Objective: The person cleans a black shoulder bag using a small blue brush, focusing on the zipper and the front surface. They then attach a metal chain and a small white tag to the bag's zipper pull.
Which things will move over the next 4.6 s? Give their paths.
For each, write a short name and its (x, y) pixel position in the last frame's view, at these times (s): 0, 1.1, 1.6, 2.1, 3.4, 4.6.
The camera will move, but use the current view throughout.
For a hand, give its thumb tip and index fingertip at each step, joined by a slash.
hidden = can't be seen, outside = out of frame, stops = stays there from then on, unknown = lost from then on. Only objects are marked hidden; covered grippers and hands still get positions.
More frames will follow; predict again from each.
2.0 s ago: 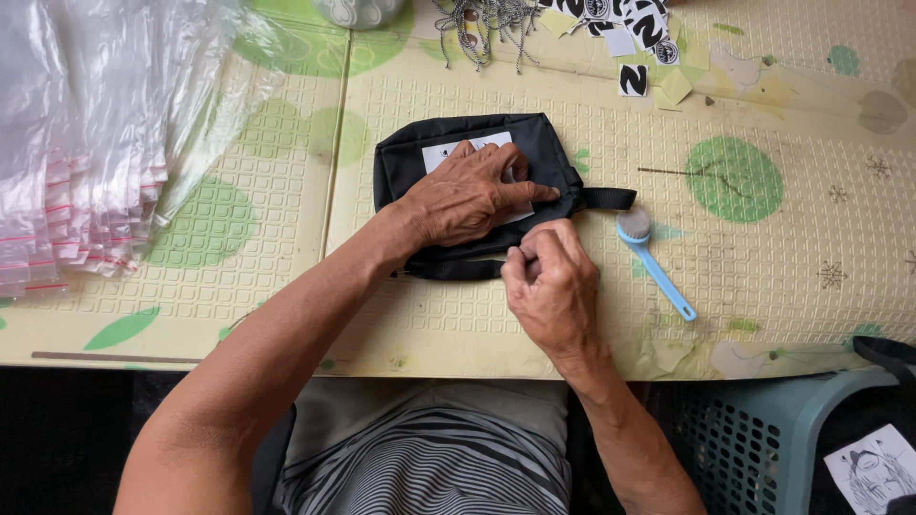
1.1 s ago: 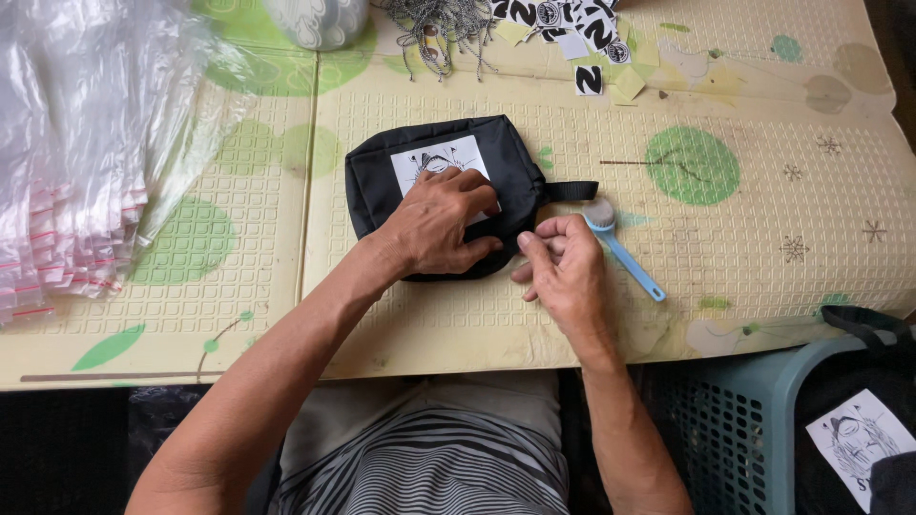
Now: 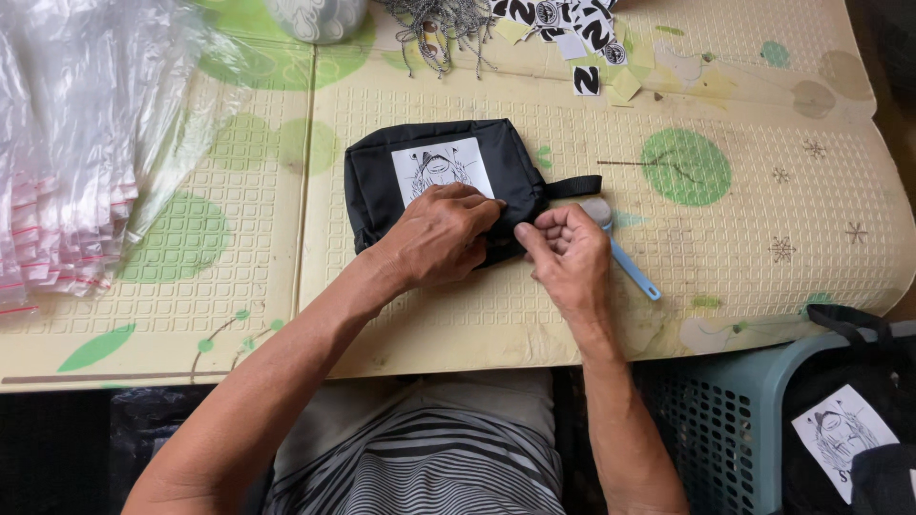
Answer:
left hand: (479, 243)/(482, 236) (478, 249)/(488, 236) (476, 251)/(482, 241) (486, 241)/(486, 235) (465, 266)/(491, 254) (512, 196)/(492, 120)
right hand: (523, 231)/(534, 227) (532, 213)/(547, 200) (539, 225)/(540, 224) (506, 243)/(514, 245) (504, 203)/(509, 171) (499, 61)/(502, 66)

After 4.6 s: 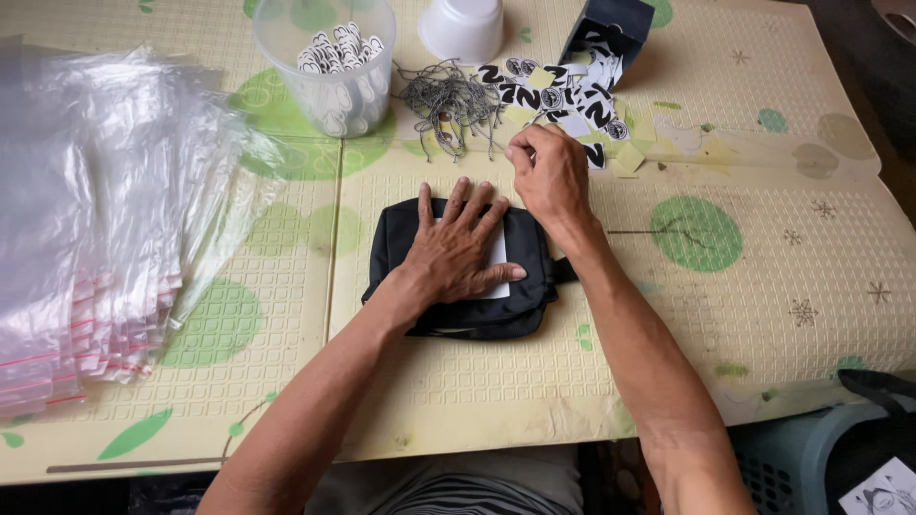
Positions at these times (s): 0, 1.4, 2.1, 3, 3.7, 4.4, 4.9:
thin gray tag chain: hidden (492, 134) (489, 165) (457, 168) (443, 171) (440, 172) (427, 168)
left hand: (527, 275)/(504, 202) (486, 188)/(477, 168) (446, 150)/(438, 144) (450, 151)/(445, 158) (442, 150)/(439, 158) (426, 145)/(431, 154) (415, 143)/(420, 149)
right hand: (510, 148)/(512, 153) (507, 111)/(501, 116) (492, 124)/(498, 134) (498, 177)/(511, 191) (436, 142)/(445, 137) (427, 153)/(434, 144) (420, 151)/(428, 147)

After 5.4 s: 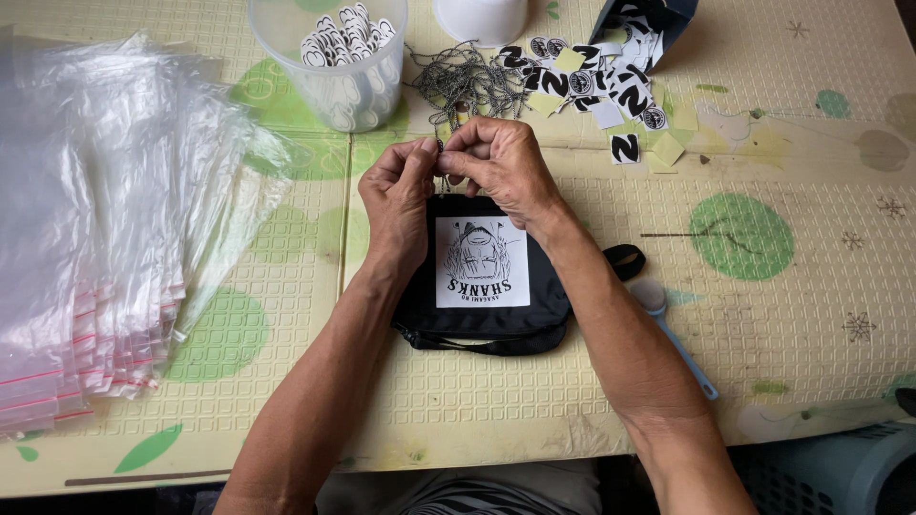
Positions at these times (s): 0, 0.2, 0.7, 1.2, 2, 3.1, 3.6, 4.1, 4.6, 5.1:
thin gray tag chain: (442, 166) (440, 161) (442, 157) (455, 160) (448, 165) (535, 243) (582, 336) (562, 336) stops
left hand: (433, 142)/(437, 148) (428, 139)/(432, 146) (424, 138)/(427, 144) (449, 144)/(434, 148) (446, 155)/(428, 153) (492, 197)/(484, 178) (531, 344)/(538, 319) (539, 334)/(545, 332) (546, 328)/(551, 339) (551, 330)/(542, 339)
right hand: (433, 158)/(444, 153) (435, 162)/(445, 155) (448, 163)/(449, 156) (459, 161)/(457, 154) (448, 159)/(445, 139) (543, 240)/(544, 247) (593, 337)/(589, 340) (577, 340)/(579, 346) (575, 338)/(573, 345) (569, 341)/(569, 343)

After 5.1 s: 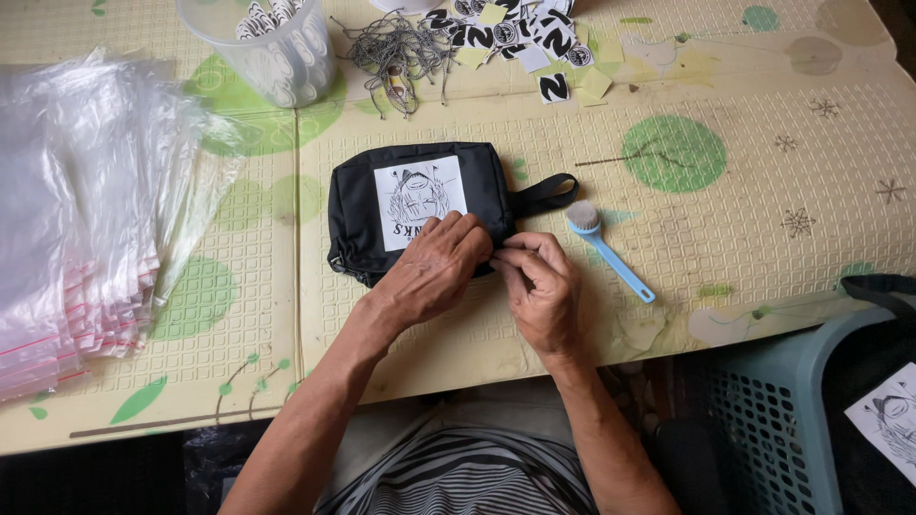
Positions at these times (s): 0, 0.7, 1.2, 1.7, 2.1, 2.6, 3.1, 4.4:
thin gray tag chain: (491, 256) (492, 255) (488, 245) (487, 245) (485, 245) (486, 245) (467, 250) (467, 249)
left hand: (480, 250)/(474, 260) (480, 259)/(474, 258) (484, 252)/(477, 249) (485, 247)/(479, 247) (483, 249)/(469, 232) (481, 243)/(469, 237) (417, 161)/(410, 154) outside
right hand: (494, 255)/(494, 257) (502, 256)/(499, 257) (493, 251)/(488, 246) (490, 249)/(487, 247) (490, 249)/(483, 249) (488, 248)/(484, 247) (473, 249)/(469, 254) (474, 252)/(470, 248)

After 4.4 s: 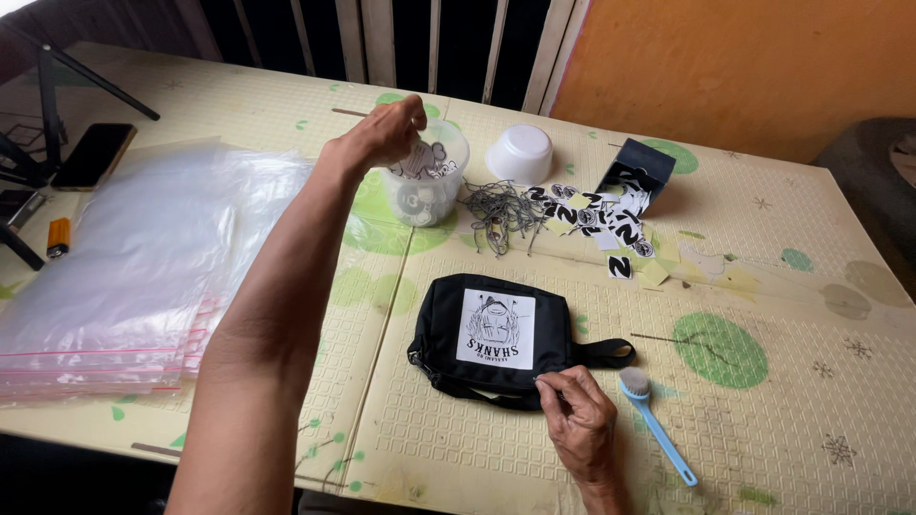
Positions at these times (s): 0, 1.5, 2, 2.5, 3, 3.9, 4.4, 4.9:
thin gray tag chain: (535, 379) (551, 368) (549, 368) (549, 373) (547, 374) (551, 389) (559, 395) (558, 396)
skull-and-crossbones paper tag: (418, 154) (532, 362) (534, 361) (537, 362) stops
left hand: (405, 125)/(419, 129) (528, 360)/(527, 350) (536, 369)/(541, 368) (537, 371)/(541, 371) (542, 373)/(532, 371) (551, 399)/(549, 387) (549, 392)/(551, 387) (548, 389)/(551, 383)
right hand: (541, 384)/(538, 379) (551, 372)/(551, 372) (553, 369)/(552, 371) (549, 372)/(548, 373) (547, 378)/(547, 369) (561, 389)/(556, 387) (573, 401)/(568, 390) (566, 399)/(562, 390)

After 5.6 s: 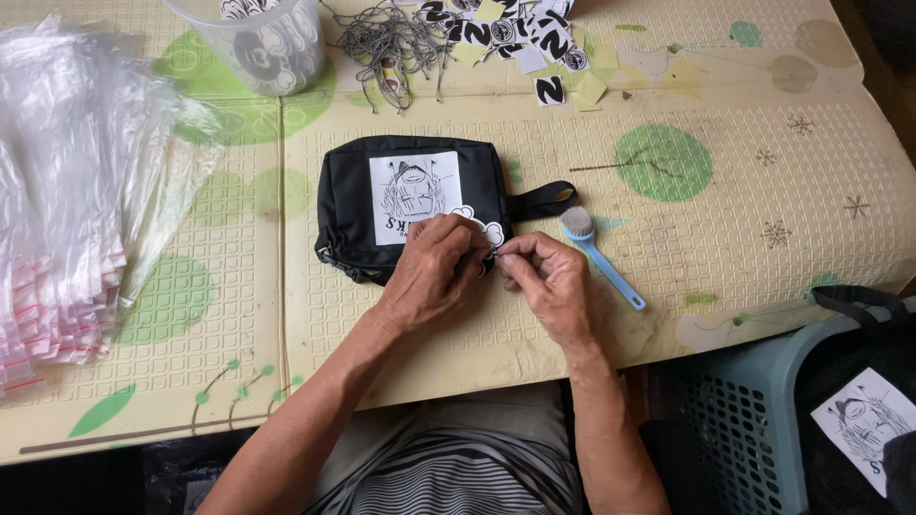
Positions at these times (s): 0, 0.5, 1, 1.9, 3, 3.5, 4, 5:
right hand: (504, 258)/(499, 252) (499, 255)/(499, 246) (498, 255)/(502, 257) (502, 266)/(494, 268) (491, 263)/(496, 257) (482, 264)/(493, 257) (479, 265)/(492, 259) (490, 277)/(502, 264)

